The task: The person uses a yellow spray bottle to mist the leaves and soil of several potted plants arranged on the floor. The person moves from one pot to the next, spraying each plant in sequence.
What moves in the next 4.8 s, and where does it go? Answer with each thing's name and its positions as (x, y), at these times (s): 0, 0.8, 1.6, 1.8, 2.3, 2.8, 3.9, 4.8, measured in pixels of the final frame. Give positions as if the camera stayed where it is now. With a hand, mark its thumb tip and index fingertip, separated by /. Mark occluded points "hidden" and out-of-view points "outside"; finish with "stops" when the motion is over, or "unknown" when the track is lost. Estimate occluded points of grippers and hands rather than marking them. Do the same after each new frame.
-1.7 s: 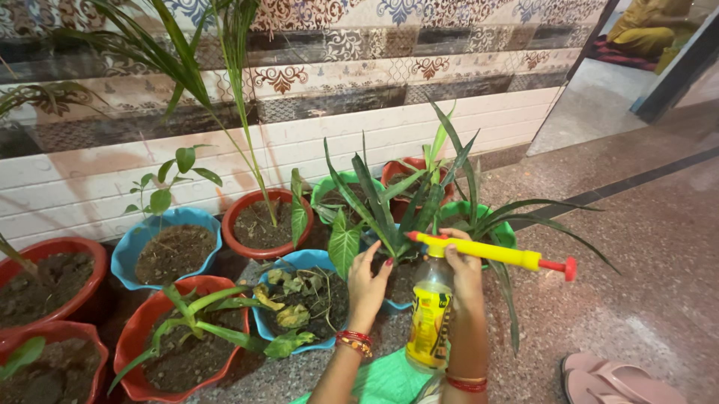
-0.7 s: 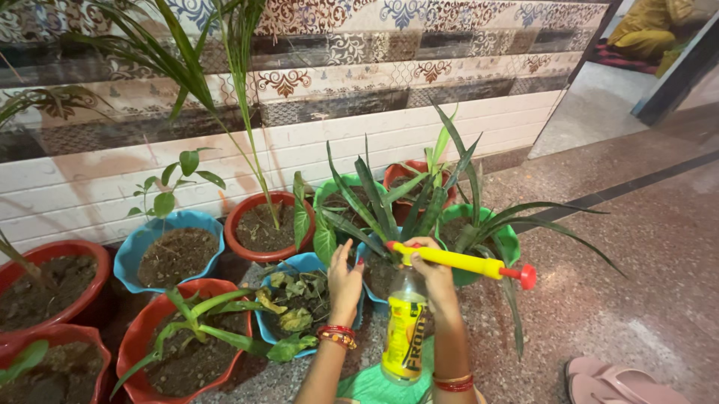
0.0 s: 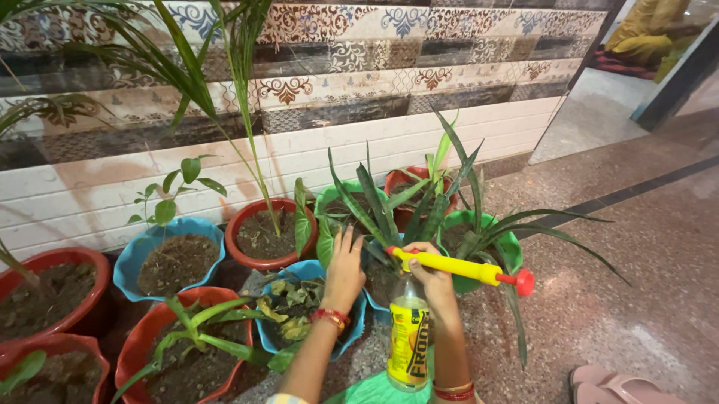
yellow pump spray bottle: (410, 314) (386, 306) (420, 328) (427, 328) (420, 327) (417, 320) (370, 245) (393, 212)
left hand: (354, 266)/(360, 238) (338, 258)/(340, 236) (377, 302)/(379, 272) (381, 307)/(387, 282) (385, 313)/(390, 290) (380, 319)/(380, 292) (344, 262)/(336, 249) (346, 262)/(340, 250)
right hand: (408, 260)/(407, 250) (388, 255)/(388, 246) (413, 270)/(421, 261) (426, 270)/(434, 265) (414, 272)/(422, 267) (421, 265)/(430, 256) (340, 204)/(344, 193) (379, 163)/(382, 146)

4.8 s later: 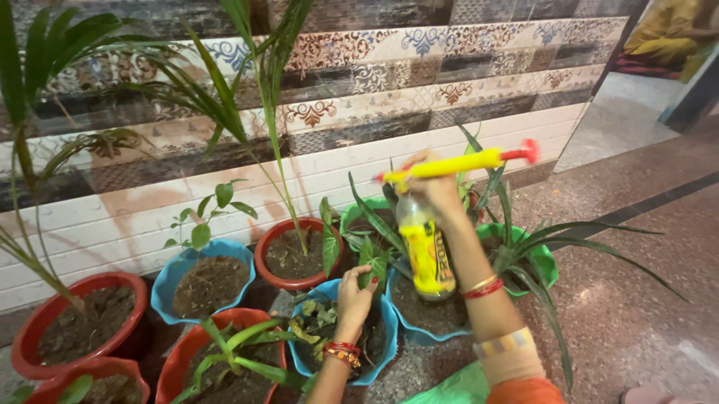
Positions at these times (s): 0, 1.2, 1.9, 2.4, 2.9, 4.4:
yellow pump spray bottle: (421, 230) (424, 206) (419, 207) (417, 206) (418, 208) (425, 194)
left hand: (374, 281)/(368, 269) (360, 252)/(357, 247) (363, 244)/(354, 235) (362, 248)/(358, 236) (362, 245)/(353, 233) (354, 247)/(354, 239)
right hand: (405, 182)/(407, 165) (402, 184)/(397, 176) (397, 188)/(394, 181) (399, 191)/(394, 183) (399, 193)/(395, 186) (405, 143)/(413, 140)

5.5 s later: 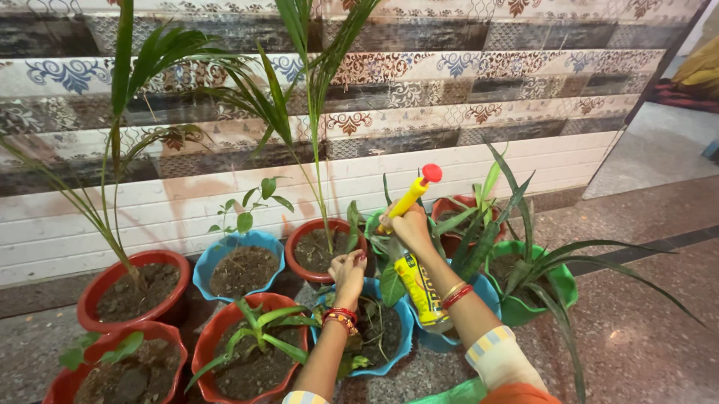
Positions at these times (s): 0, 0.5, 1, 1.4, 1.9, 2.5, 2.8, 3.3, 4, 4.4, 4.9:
yellow pump spray bottle: (407, 260) (389, 255) (369, 246) (365, 245) (356, 230) (355, 232) (358, 232) (356, 225) (360, 229) (348, 229) (364, 262)
left hand: (365, 261)/(361, 254) (361, 264)/(359, 257) (359, 262)/(359, 257) (326, 243)/(325, 231) (306, 202)/(307, 200) (309, 203)/(324, 200) (308, 203)/(318, 199) (305, 204)/(313, 199) (293, 213)/(305, 208) (284, 242)/(284, 234) (228, 286)/(216, 270)
right hand: (385, 219)/(388, 217) (365, 209)/(368, 202) (350, 207)/(344, 205) (341, 211)/(341, 209) (334, 188)/(335, 183) (335, 193)/(337, 189) (336, 197)/(338, 192) (332, 183)/(335, 177) (336, 189)/(338, 185) (308, 199)/(306, 190) (301, 267)/(298, 257)

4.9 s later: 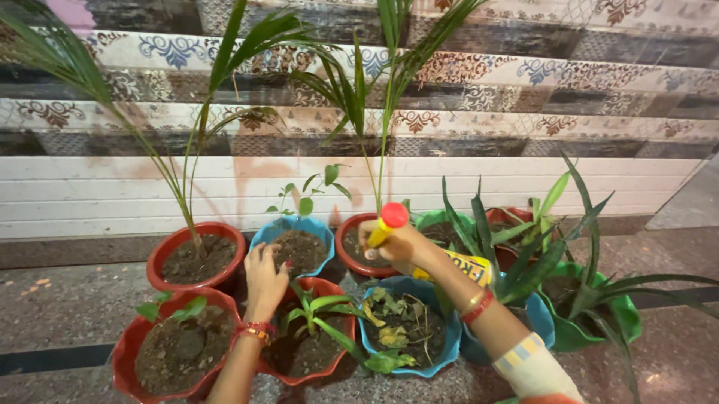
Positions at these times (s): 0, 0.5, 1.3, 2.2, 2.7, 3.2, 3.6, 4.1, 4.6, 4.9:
yellow pump spray bottle: (433, 260) (416, 331) outside outside outside outside outside outside outside (372, 400)
left hand: (286, 265)/(277, 248) (290, 302)/(286, 289) (299, 331)/(286, 314) (287, 339)/(283, 329) (286, 351)/(280, 339) (310, 357)/(294, 335) (345, 352)/(342, 335) (322, 323)/(328, 303) (318, 325)/(330, 307) (329, 327)/(334, 309)
right hand: (368, 256)/(366, 246) (380, 289)/(380, 273) (346, 368)/(352, 357) (325, 379)/(332, 363) (343, 389)/(355, 374) (361, 376)/(369, 360) (373, 369)/(382, 353) (363, 377)/(372, 363) (358, 369)/(366, 352) (358, 365)/(367, 352)

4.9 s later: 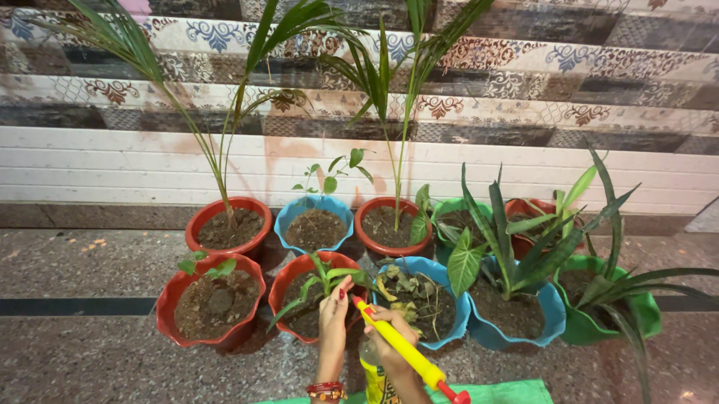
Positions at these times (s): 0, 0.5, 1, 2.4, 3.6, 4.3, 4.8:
yellow pump spray bottle: (377, 359) (368, 363) (353, 369) (393, 354) (375, 351) (370, 349) (371, 344)
left hand: (342, 293)/(349, 278) (323, 297)/(326, 286) (291, 316)/(282, 291) (359, 292)/(357, 285) (344, 299)/(353, 274) (290, 242)/(302, 247) (281, 233)/(298, 233)
right hand: (367, 327)/(375, 317) (352, 333)/(359, 318) (328, 343)/(333, 327) (399, 314)/(407, 303) (374, 308)/(382, 298) stops

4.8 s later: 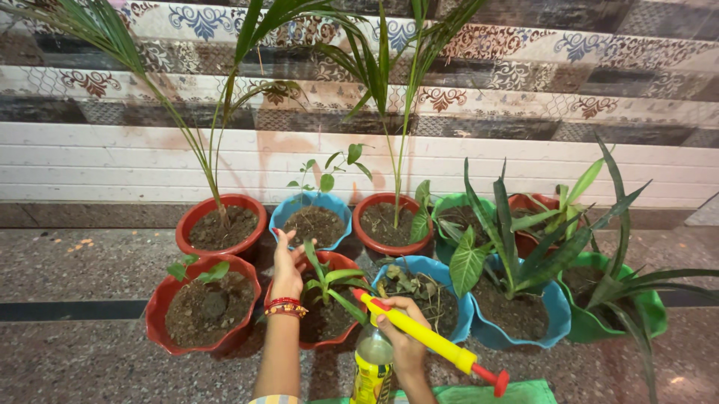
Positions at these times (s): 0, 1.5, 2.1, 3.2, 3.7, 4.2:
yellow pump spray bottle: (375, 355) (343, 320) (372, 351) (372, 354) (381, 352) (385, 354)
left hand: (277, 233)/(295, 232) (276, 251)/(291, 248) (282, 258)/(293, 254) (308, 300)/(298, 285) (318, 297)/(308, 280) (328, 295)/(319, 276)
right hand: (377, 314)/(384, 302) (325, 264)/(332, 260) (342, 310)/(347, 300) (363, 306)/(368, 298) (376, 305)/(381, 298) (392, 308)/(396, 304)

